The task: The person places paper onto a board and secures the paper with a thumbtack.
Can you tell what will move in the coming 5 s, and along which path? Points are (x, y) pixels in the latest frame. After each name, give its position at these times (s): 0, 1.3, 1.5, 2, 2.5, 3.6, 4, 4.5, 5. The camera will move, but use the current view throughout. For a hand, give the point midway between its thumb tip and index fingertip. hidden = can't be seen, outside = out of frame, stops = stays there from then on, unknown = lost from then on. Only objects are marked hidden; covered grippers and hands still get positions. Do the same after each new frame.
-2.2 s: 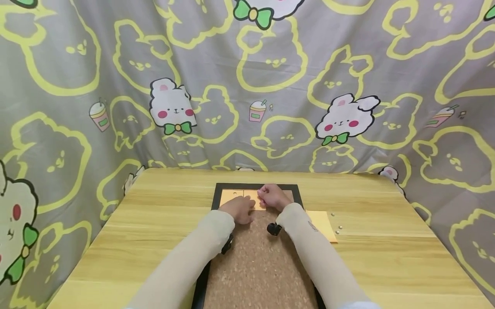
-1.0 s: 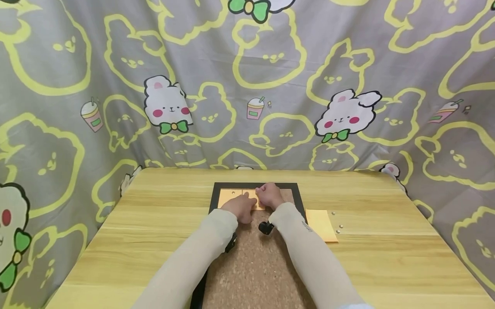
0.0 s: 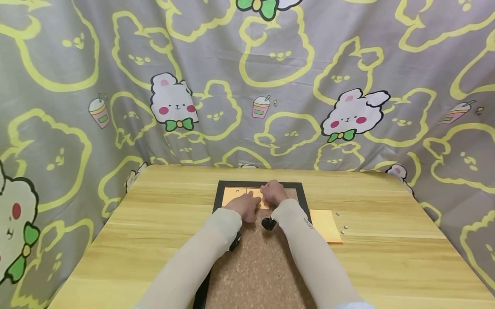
left hand: (257, 213) (257, 214) (257, 213) (257, 212) (259, 210) (254, 215) (254, 217) (257, 215) (283, 215)
right hand: (263, 192) (263, 194) (264, 193) (265, 194) (265, 197) (270, 201) (279, 191) (312, 195) (334, 206)

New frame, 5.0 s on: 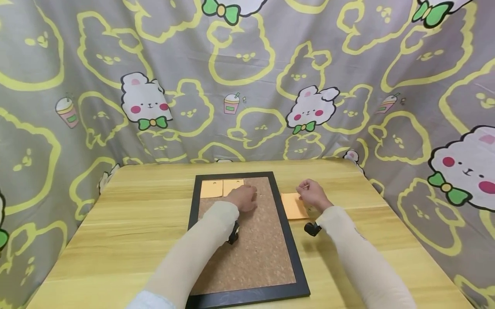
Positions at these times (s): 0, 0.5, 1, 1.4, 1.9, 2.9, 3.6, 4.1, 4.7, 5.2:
orange paper note: (294, 206) (294, 206) (294, 206) (299, 204) (298, 202) (298, 199) (297, 196) (297, 196) (296, 194) (292, 192)
left hand: (256, 200) (279, 200) (293, 207) (298, 219) (296, 216) (296, 209) (296, 205) (295, 203) (293, 199) (289, 196)
right hand: (299, 189) (311, 197) (316, 202) (315, 206) (314, 207) (320, 207) (316, 204) stops

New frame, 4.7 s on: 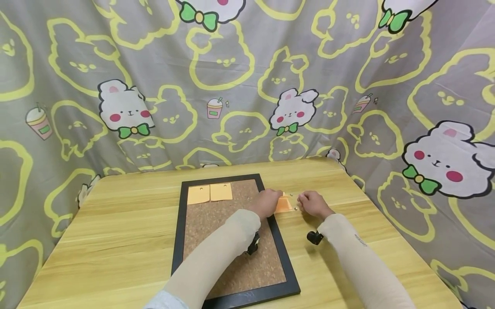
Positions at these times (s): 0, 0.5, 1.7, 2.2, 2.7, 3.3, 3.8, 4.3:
orange paper note: (281, 194) (277, 192) (261, 187) (251, 186) (244, 184) stops
silver thumbtack: (298, 199) (295, 198) (292, 199) (290, 198) (285, 196) (282, 195) (282, 195) (278, 196)
left hand: (279, 199) (275, 197) (260, 194) (254, 195) (249, 195) (251, 201) (247, 205) (249, 204)
right hand: (301, 200) (298, 203) (294, 202) (292, 200) (287, 198) (283, 198) (283, 198) (279, 199)

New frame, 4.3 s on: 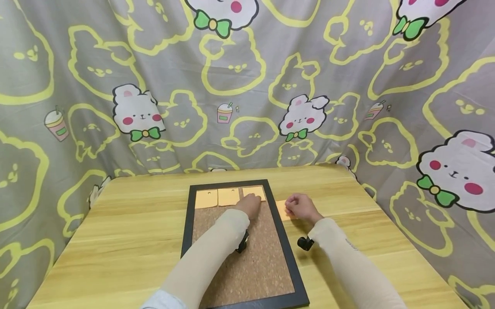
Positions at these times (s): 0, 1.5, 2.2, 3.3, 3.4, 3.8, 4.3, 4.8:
silver thumbtack: (286, 203) (258, 187) stops
right hand: (288, 206) (258, 189) (258, 191) stops

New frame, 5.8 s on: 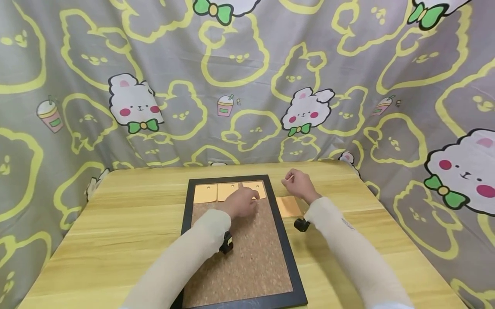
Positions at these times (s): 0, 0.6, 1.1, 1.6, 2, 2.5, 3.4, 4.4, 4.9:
orange paper note: (288, 206) (288, 206) (294, 206) (295, 204) (295, 205) (296, 205) (297, 201) (298, 203) (294, 202)
left hand: (258, 201) (286, 212) (286, 217) (285, 215) (285, 213) (288, 215) (288, 212) (293, 212) (288, 213)
right hand: (286, 182) (307, 200) (308, 214) stops

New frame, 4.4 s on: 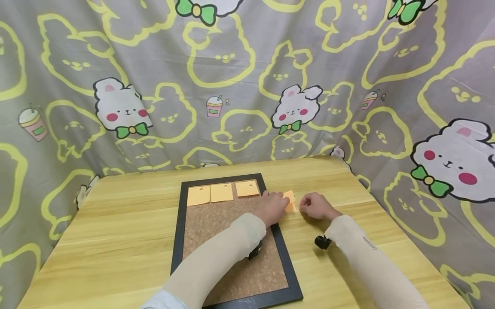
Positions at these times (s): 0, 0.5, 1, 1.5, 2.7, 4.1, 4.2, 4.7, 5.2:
orange paper note: (288, 200) (284, 198) (272, 196) (256, 196) (228, 202) (204, 214) (203, 215) stops
silver thumbtack: (300, 208) (299, 209) (296, 207) (292, 202) (280, 199) (253, 197) (251, 198) (242, 200) (234, 203)
left hand: (285, 209) (280, 210) (270, 211) (252, 209) (223, 216) (201, 226) (200, 227) (195, 230) (193, 229)
right hand: (302, 209) (302, 210) (298, 211) (295, 207) (282, 202) (254, 202) (252, 202) (243, 204) (236, 207)

